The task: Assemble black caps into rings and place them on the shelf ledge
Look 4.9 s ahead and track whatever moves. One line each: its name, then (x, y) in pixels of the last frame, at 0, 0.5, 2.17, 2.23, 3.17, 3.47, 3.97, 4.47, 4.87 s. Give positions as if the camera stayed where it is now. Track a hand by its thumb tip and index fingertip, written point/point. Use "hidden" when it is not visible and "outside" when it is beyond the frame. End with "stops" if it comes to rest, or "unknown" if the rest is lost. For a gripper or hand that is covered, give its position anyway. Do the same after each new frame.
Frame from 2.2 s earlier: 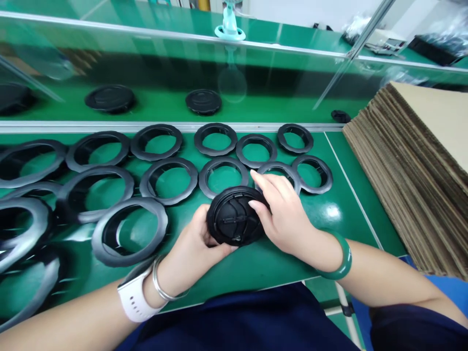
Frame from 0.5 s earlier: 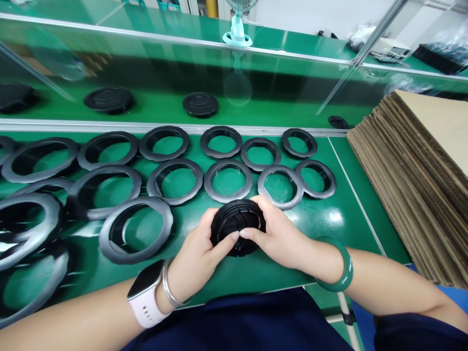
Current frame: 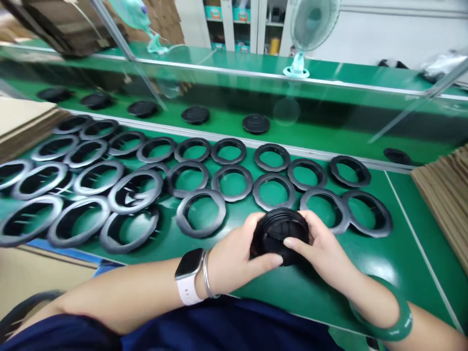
black ring with fitted cap: (282, 237) (306, 219) (304, 130) stops
black plastic ring: (201, 213) (225, 230) (291, 247) (291, 246) (280, 233) (279, 230) (279, 228) stops
black round cap: (397, 156) (397, 156) (382, 149) (382, 150) (310, 217) (291, 229) stops
left hand: (278, 257)/(270, 221) (214, 246)/(219, 240) (269, 265)/(277, 251) (270, 266)/(277, 250) (275, 258)/(274, 242) (277, 252)/(276, 223) (280, 252)/(276, 224) (284, 250)/(276, 222) (284, 250)/(275, 221)
right hand: (285, 237)/(290, 219) (314, 219)/(313, 200) (368, 142)/(374, 141) (376, 147)/(382, 146) (306, 211)/(306, 207) (292, 233)/(287, 228) (294, 235)/(288, 234) (294, 231)/(288, 235) (292, 230)/(286, 233)

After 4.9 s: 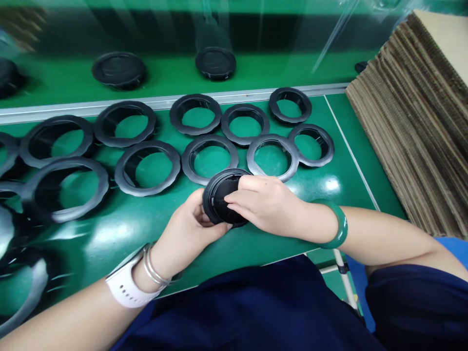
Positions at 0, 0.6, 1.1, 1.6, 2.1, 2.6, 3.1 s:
black plastic ring: (229, 197) (228, 200) (225, 200) (226, 199) (227, 199) (229, 199) (231, 215)
black round cap: (230, 198) (230, 201) (227, 201) (228, 200) (228, 199) (229, 199) (231, 216)
left hand: (236, 223)/(223, 195) (235, 227)/(223, 195) (233, 226)/(218, 194) (235, 225)/(219, 193) (235, 224)/(218, 196) (235, 226)/(216, 196) (240, 241)/(220, 198)
right hand: (236, 199)/(233, 204) (237, 204)/(232, 205) (232, 205)/(228, 206) (237, 204)/(222, 191) (238, 205)/(222, 190) (237, 191)/(227, 170) (235, 194)/(231, 188)

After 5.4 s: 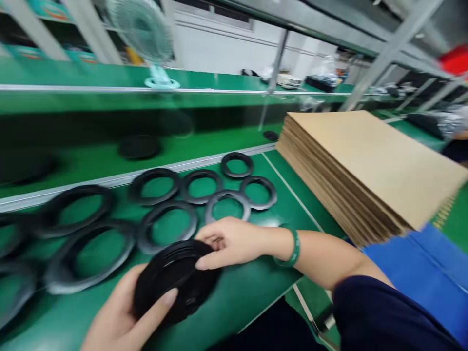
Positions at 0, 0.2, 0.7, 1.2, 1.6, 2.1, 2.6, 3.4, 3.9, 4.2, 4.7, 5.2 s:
black plastic ring: (178, 281) (191, 241) (237, 154) (201, 133) (177, 151) stops
black round cap: (179, 284) (192, 243) (237, 154) (201, 133) (177, 150) stops
black plastic ring: (168, 227) (168, 227) (174, 257) (189, 277) (173, 261) (179, 266) (185, 274) (180, 262) (184, 265) (184, 262) stops
black round cap: (271, 136) (271, 136) (271, 136) (271, 136) (271, 136) (253, 137) (244, 136) (153, 273) (178, 264) stops
right hand: (191, 277)/(193, 261) (213, 226)/(213, 219) (257, 153)/(255, 156) (210, 141)/(213, 136) (215, 140)/(219, 138) (256, 138)/(260, 137) (253, 132)/(253, 134) (185, 256)/(175, 256) (194, 264)/(191, 270) (188, 268)/(184, 268) (194, 263)/(192, 270) (192, 264)/(192, 270)

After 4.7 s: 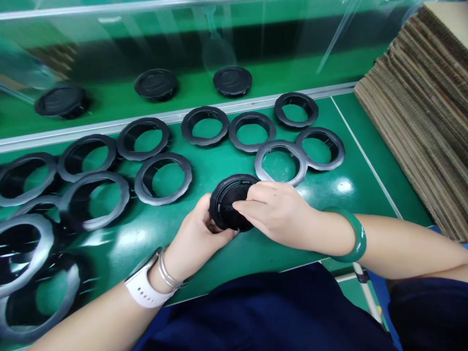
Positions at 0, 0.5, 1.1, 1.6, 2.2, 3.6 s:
left hand: (240, 229)/(227, 203) (243, 227)/(227, 196) (245, 228)/(226, 203) (245, 227)/(226, 201) (243, 223)/(220, 201) (245, 235)/(218, 196)
right hand: (249, 206)/(245, 211) (249, 206)/(247, 211) (246, 206)/(244, 207) (242, 206)/(241, 207) (244, 202)/(241, 204) (249, 184)/(239, 173)

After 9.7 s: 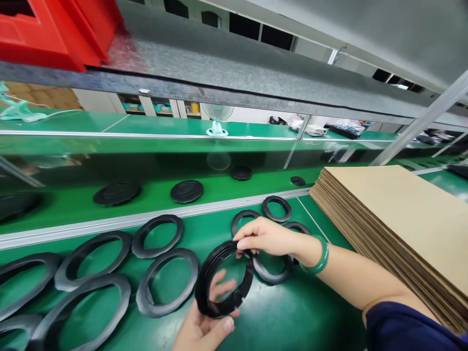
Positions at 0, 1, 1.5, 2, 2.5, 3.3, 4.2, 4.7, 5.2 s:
black plastic ring: (224, 279) (229, 288) (231, 292) (225, 295) (223, 285) (222, 283) (225, 285) (229, 282) (226, 299)
black round cap: (298, 180) (298, 180) (285, 198) (264, 228) (225, 283) (224, 283) (227, 286) (227, 286) (225, 302)
right hand: (236, 248)/(232, 253) (258, 190)/(254, 185) unknown

